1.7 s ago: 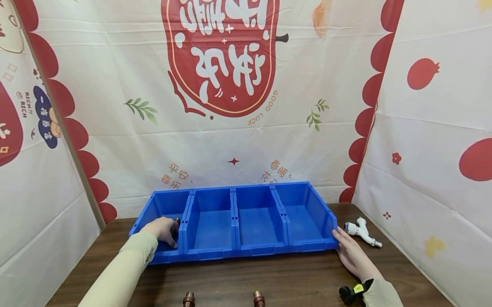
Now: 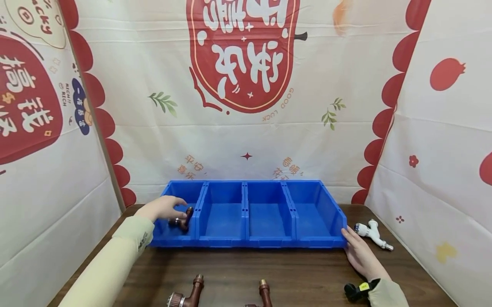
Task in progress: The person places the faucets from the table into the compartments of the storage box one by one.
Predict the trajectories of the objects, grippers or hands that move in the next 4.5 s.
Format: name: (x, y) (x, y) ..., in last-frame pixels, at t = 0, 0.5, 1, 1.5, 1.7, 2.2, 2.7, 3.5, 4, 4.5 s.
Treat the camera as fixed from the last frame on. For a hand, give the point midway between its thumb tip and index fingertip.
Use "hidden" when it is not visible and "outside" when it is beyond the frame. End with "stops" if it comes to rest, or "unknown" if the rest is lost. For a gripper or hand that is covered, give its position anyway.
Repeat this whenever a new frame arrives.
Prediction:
left hand: (195, 212) (192, 220) (206, 266) (210, 302) (209, 305) (210, 305) (209, 304) (209, 304) (209, 305) outside

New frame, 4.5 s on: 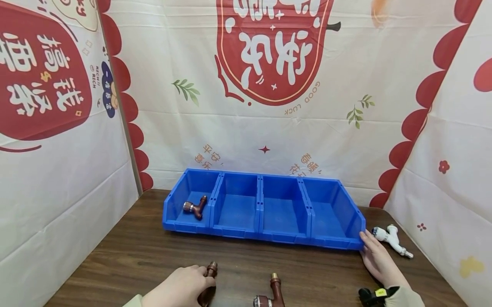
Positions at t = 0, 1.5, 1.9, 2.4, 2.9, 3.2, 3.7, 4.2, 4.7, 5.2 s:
reddish-brown faucet: (207, 288) (211, 284) (214, 283) (216, 281) (217, 280) (217, 279) (216, 274) (217, 268) (219, 264) (222, 260)
left hand: (221, 302) (226, 301) (231, 298) (233, 296) (235, 295) (235, 295) (230, 286) (231, 281) (233, 277) (237, 273)

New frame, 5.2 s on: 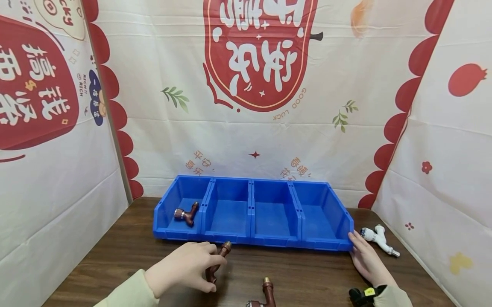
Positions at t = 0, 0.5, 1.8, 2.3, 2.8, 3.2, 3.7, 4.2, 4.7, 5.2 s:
reddish-brown faucet: (214, 265) (219, 261) (224, 252) (224, 248) (224, 246) (225, 244) (224, 241) (224, 238) (224, 234) (225, 233)
left hand: (229, 278) (233, 272) (238, 263) (238, 257) (239, 256) (240, 252) (240, 249) (240, 246) (240, 244) (240, 242)

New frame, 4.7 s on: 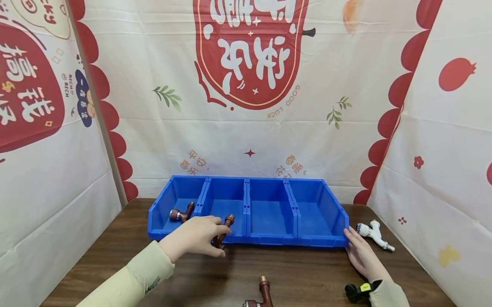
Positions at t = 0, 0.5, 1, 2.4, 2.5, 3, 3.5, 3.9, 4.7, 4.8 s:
reddish-brown faucet: (220, 235) (220, 234) (221, 232) (221, 225) (221, 225) (221, 223) (222, 220) (223, 218) stops
left hand: (236, 244) (236, 242) (237, 241) (237, 233) (237, 233) (237, 232) (239, 228) (240, 226) (240, 222) (240, 222)

